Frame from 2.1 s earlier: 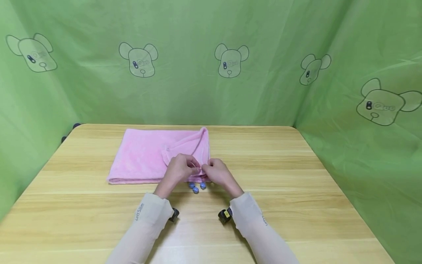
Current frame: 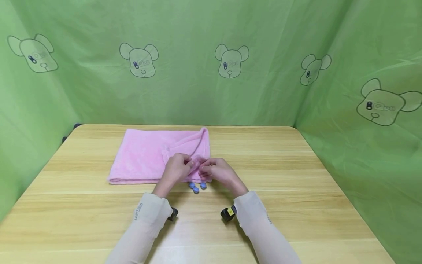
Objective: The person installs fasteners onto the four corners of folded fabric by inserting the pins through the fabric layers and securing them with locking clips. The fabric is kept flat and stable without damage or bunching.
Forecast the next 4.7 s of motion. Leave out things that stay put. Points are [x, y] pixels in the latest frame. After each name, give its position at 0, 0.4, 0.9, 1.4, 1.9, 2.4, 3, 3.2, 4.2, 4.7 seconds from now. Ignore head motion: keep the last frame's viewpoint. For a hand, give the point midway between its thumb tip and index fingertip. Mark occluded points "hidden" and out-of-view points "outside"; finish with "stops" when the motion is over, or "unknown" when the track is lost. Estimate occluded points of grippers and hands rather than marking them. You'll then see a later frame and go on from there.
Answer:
blue locking clip: [192, 186] [192, 186] [192, 186] [192, 186] [192, 186] [194, 187] hidden hidden [190, 164] [189, 163]
left hand: [204, 164] [206, 165] [207, 165] [206, 172] [202, 183] [202, 185] [205, 176] [207, 171] [207, 167] [207, 163]

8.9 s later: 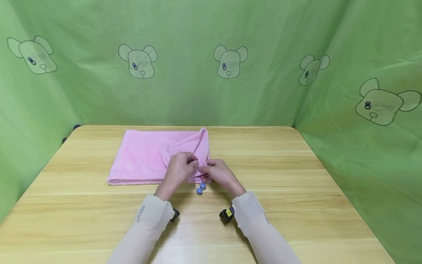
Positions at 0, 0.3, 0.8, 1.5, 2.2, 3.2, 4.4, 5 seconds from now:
left hand: [208, 161] [208, 162] [208, 162] [206, 161] [206, 161] [206, 161] [211, 165] [210, 171]

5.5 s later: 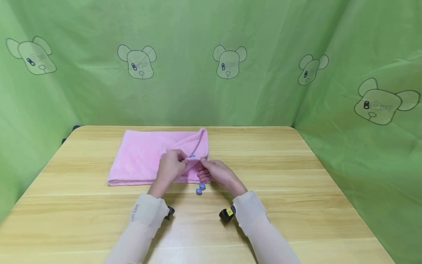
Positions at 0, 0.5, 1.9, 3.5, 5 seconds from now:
blue locking clip: [193, 156] hidden [174, 153] stops
left hand: [198, 161] [183, 157] [206, 177] unknown
right hand: [209, 165] [209, 169] [209, 169] [212, 167] [217, 173]

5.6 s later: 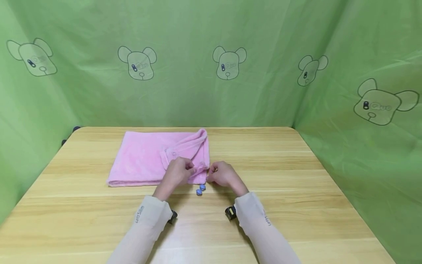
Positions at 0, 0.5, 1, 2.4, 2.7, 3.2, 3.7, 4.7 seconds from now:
right hand: [220, 177] [222, 173] [215, 169] [211, 170] [211, 171] [208, 169] [210, 168] [213, 171]

